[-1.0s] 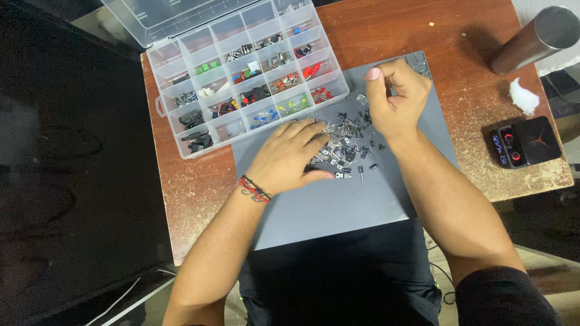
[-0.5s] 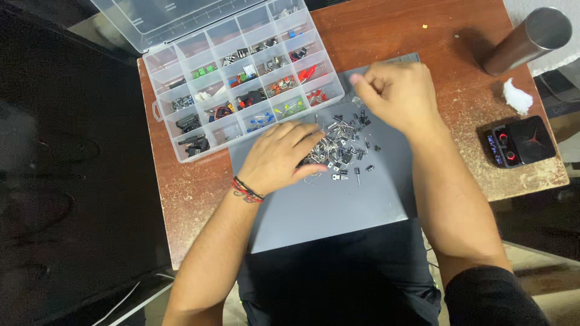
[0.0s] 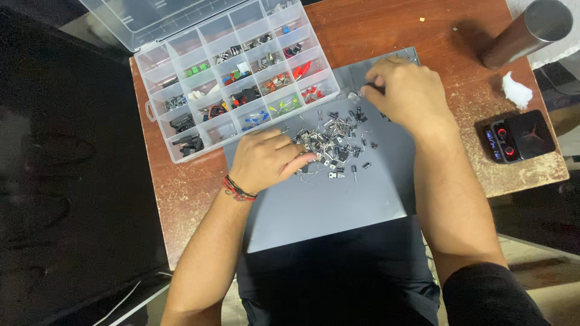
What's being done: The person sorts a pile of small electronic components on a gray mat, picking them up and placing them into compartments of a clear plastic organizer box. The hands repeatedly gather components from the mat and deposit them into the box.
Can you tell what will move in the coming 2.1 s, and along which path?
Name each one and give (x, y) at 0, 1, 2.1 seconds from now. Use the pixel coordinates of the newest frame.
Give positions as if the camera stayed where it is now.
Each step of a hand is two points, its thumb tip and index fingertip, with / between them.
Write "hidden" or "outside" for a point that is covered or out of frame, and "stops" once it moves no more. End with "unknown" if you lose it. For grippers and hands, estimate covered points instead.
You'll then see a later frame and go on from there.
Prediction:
left hand: (316, 155)/(298, 155) (320, 162)/(312, 120) (294, 129)/(297, 130)
right hand: (367, 91)/(371, 84) (354, 105)/(354, 96) (349, 105)/(351, 98)

